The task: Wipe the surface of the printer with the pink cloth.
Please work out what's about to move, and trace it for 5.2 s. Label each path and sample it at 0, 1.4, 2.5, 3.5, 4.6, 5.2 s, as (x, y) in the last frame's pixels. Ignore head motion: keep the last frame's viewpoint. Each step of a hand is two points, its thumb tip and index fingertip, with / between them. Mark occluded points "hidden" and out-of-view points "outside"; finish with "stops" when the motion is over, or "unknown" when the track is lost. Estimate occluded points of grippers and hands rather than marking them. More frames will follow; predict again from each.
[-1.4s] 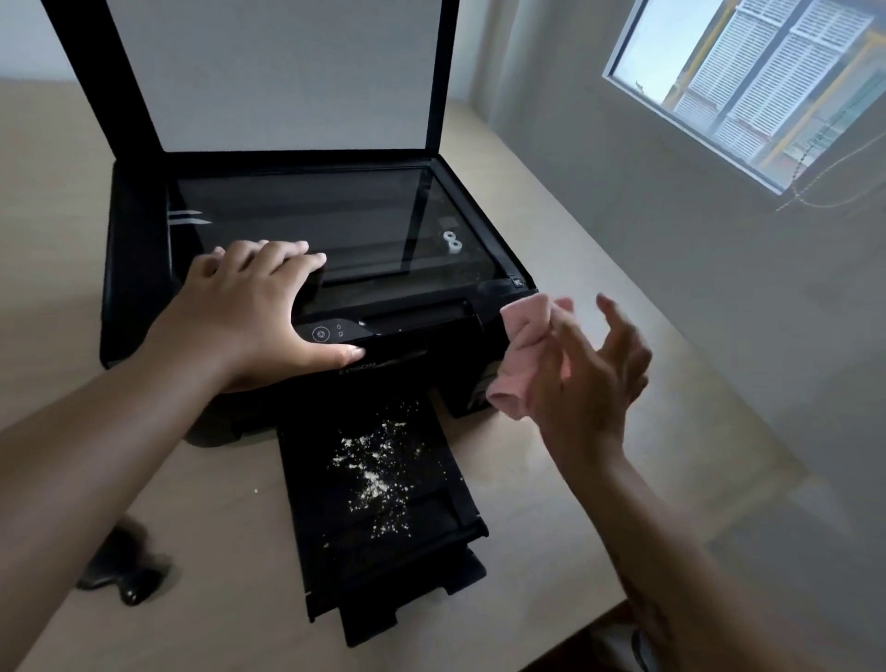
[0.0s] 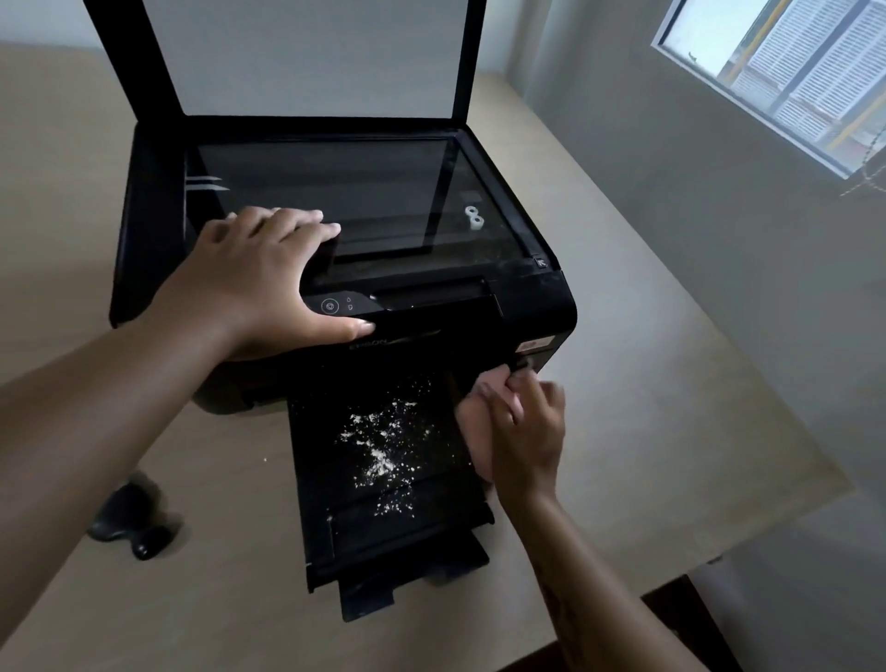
pink cloth: (485, 416) (525, 410) (330, 363) (237, 378) (404, 340) (217, 408)
left hand: (373, 328)/(338, 222) (373, 325)/(336, 224) (368, 308)/(337, 224) (330, 307)/(337, 227) stops
right hand: (491, 392)/(500, 390) (509, 420)/(517, 401) (383, 338)/(370, 335) (306, 352)/(306, 352) (465, 317)/(472, 334) (275, 371)/(284, 368)

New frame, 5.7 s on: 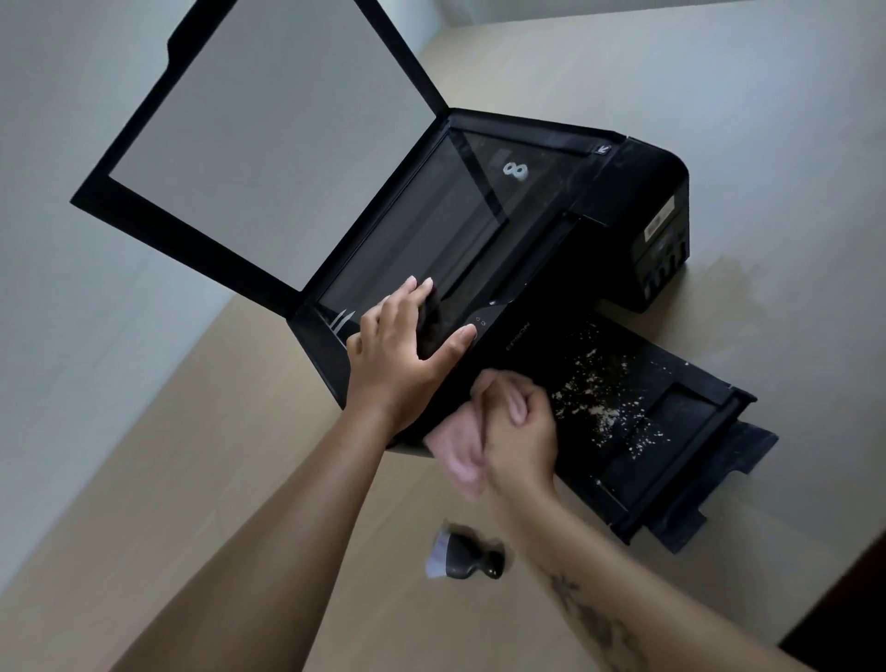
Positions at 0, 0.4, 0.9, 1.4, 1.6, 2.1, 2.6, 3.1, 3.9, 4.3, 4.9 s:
pink cloth: (464, 436) (566, 302) (496, 405) (476, 422) (537, 333) (424, 477) (441, 440) (492, 403) (506, 382) (518, 343) (512, 343)
right hand: (497, 394)/(494, 382) (603, 264)/(597, 269) (523, 356)/(520, 358) (489, 358)/(495, 363) (564, 275)/(572, 277) (447, 426)/(446, 423) (475, 391)/(478, 392) (532, 356)/(536, 352) (529, 324)/(513, 338) (551, 291)/(561, 292) (542, 290)/(553, 285)

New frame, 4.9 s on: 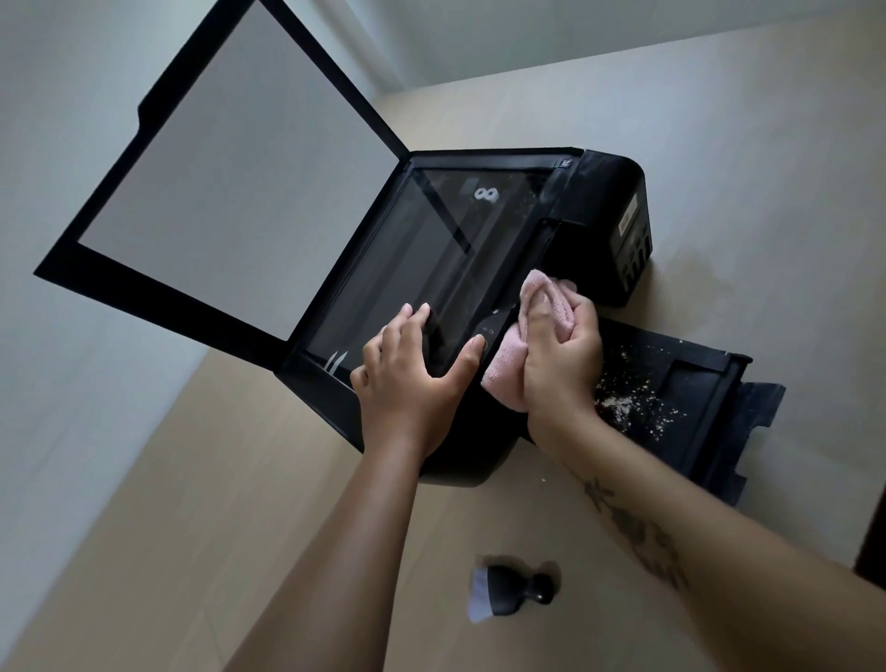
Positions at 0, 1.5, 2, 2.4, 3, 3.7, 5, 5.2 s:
pink cloth: (518, 349) (547, 195) (536, 172) (527, 276) (520, 303) (484, 448) (598, 242) (579, 224)
right hand: (538, 293)/(546, 287) (510, 172)/(516, 175) (518, 196)/(528, 194) (514, 259)/(534, 257) (516, 256)/(539, 253) (516, 373)/(516, 367) (621, 159)/(632, 164) (542, 240)/(547, 222)

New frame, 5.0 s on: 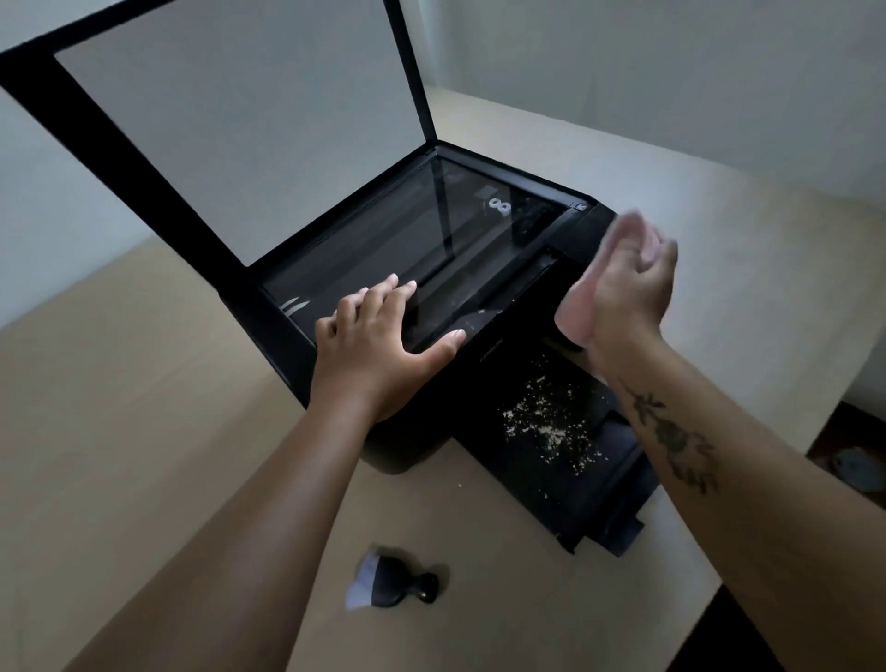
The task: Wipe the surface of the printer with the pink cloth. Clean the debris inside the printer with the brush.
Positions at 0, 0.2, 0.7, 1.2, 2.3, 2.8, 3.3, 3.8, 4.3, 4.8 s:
pink cloth: (592, 284) (591, 258) (508, 312) (424, 553) outside outside outside outside stops
small black brush with pale bristles: (389, 582) (389, 582) (389, 582) (389, 582) (389, 582) (389, 589) (394, 573) (545, 369) (523, 378) (475, 431)
left hand: (460, 333)/(414, 278) (458, 332)/(413, 280) (382, 334)/(375, 321) (333, 587)/(309, 561) outside outside outside (374, 441)/(330, 419) (406, 317)/(374, 289) (406, 320)/(375, 291)
right hand: (632, 222)/(634, 232) (544, 265)/(550, 252) (475, 365)/(457, 340) (377, 517)/(369, 504) outside (413, 615)/(389, 568) (419, 577)/(404, 567) (548, 368)/(543, 360) (522, 382)/(527, 376) (467, 421)/(490, 441)

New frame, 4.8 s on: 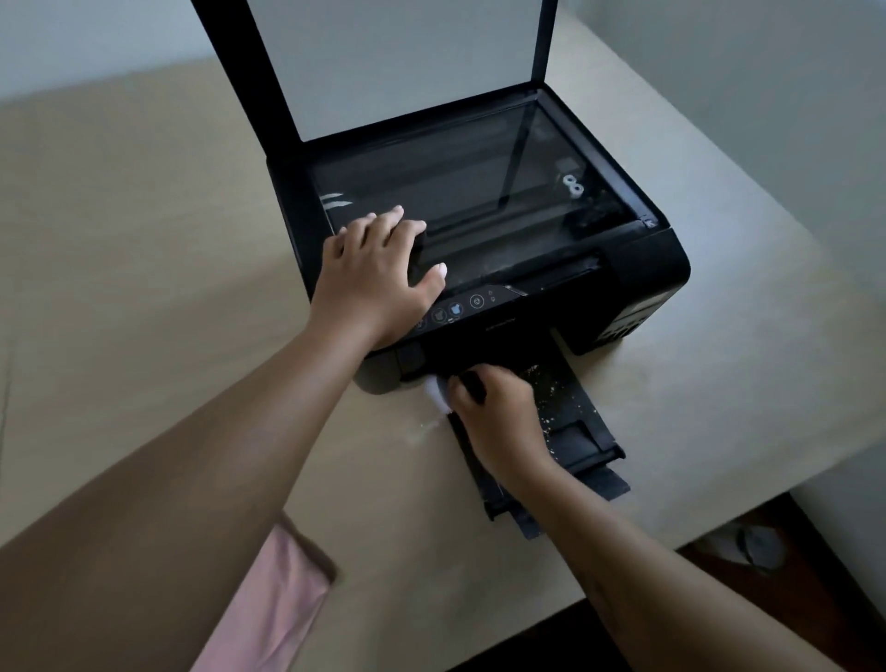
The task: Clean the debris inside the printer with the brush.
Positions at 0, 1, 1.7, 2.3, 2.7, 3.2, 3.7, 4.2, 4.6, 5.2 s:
small black brush with pale bristles: (457, 389) (474, 395) (594, 355) (463, 427) (594, 378) (489, 436) (603, 403) (497, 478) (622, 416) (538, 456)
right hand: (453, 377)/(465, 403) (471, 394)/(476, 399) (597, 341)/(617, 372) (463, 416)/(483, 444) (600, 365)/(619, 396) (482, 439)/(486, 443) (607, 395)/(627, 427) (498, 473)/(513, 492) (614, 410)/(628, 430) (540, 435)/(545, 452)

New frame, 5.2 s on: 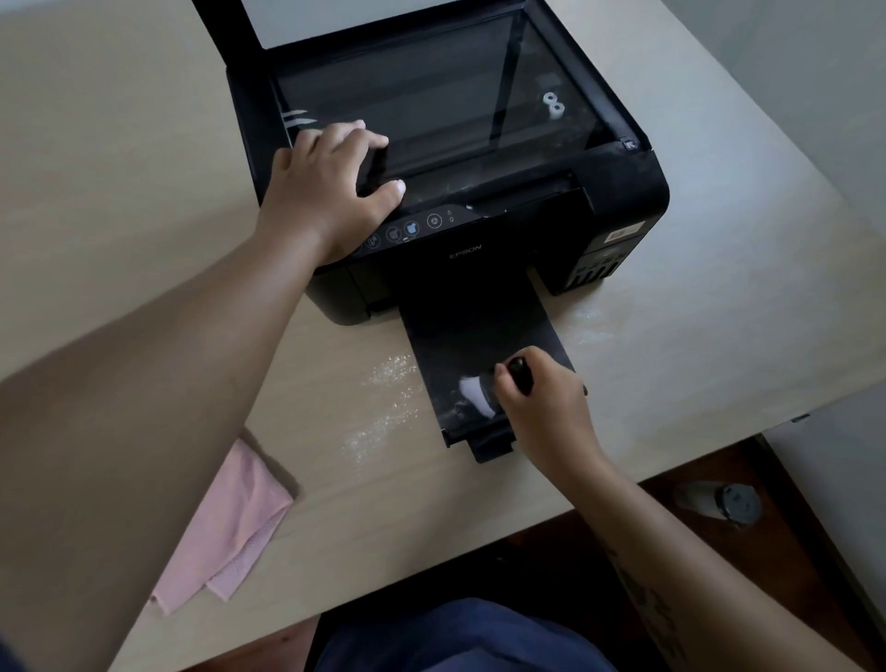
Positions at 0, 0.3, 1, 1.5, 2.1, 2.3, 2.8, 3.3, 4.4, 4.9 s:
small black brush with pale bristles: (496, 387) (485, 399) (454, 409) (552, 346) (544, 371) (550, 373) (547, 370) (502, 377) (489, 386) (508, 390)
right hand: (497, 365)/(502, 382) (486, 376)/(494, 391) (445, 410)/(460, 417) (541, 346)/(560, 360) (538, 399)/(540, 383) (545, 398)/(548, 388) (532, 358)/(551, 379) (481, 368)/(504, 386) (476, 384)/(487, 393) (503, 372)/(518, 384)

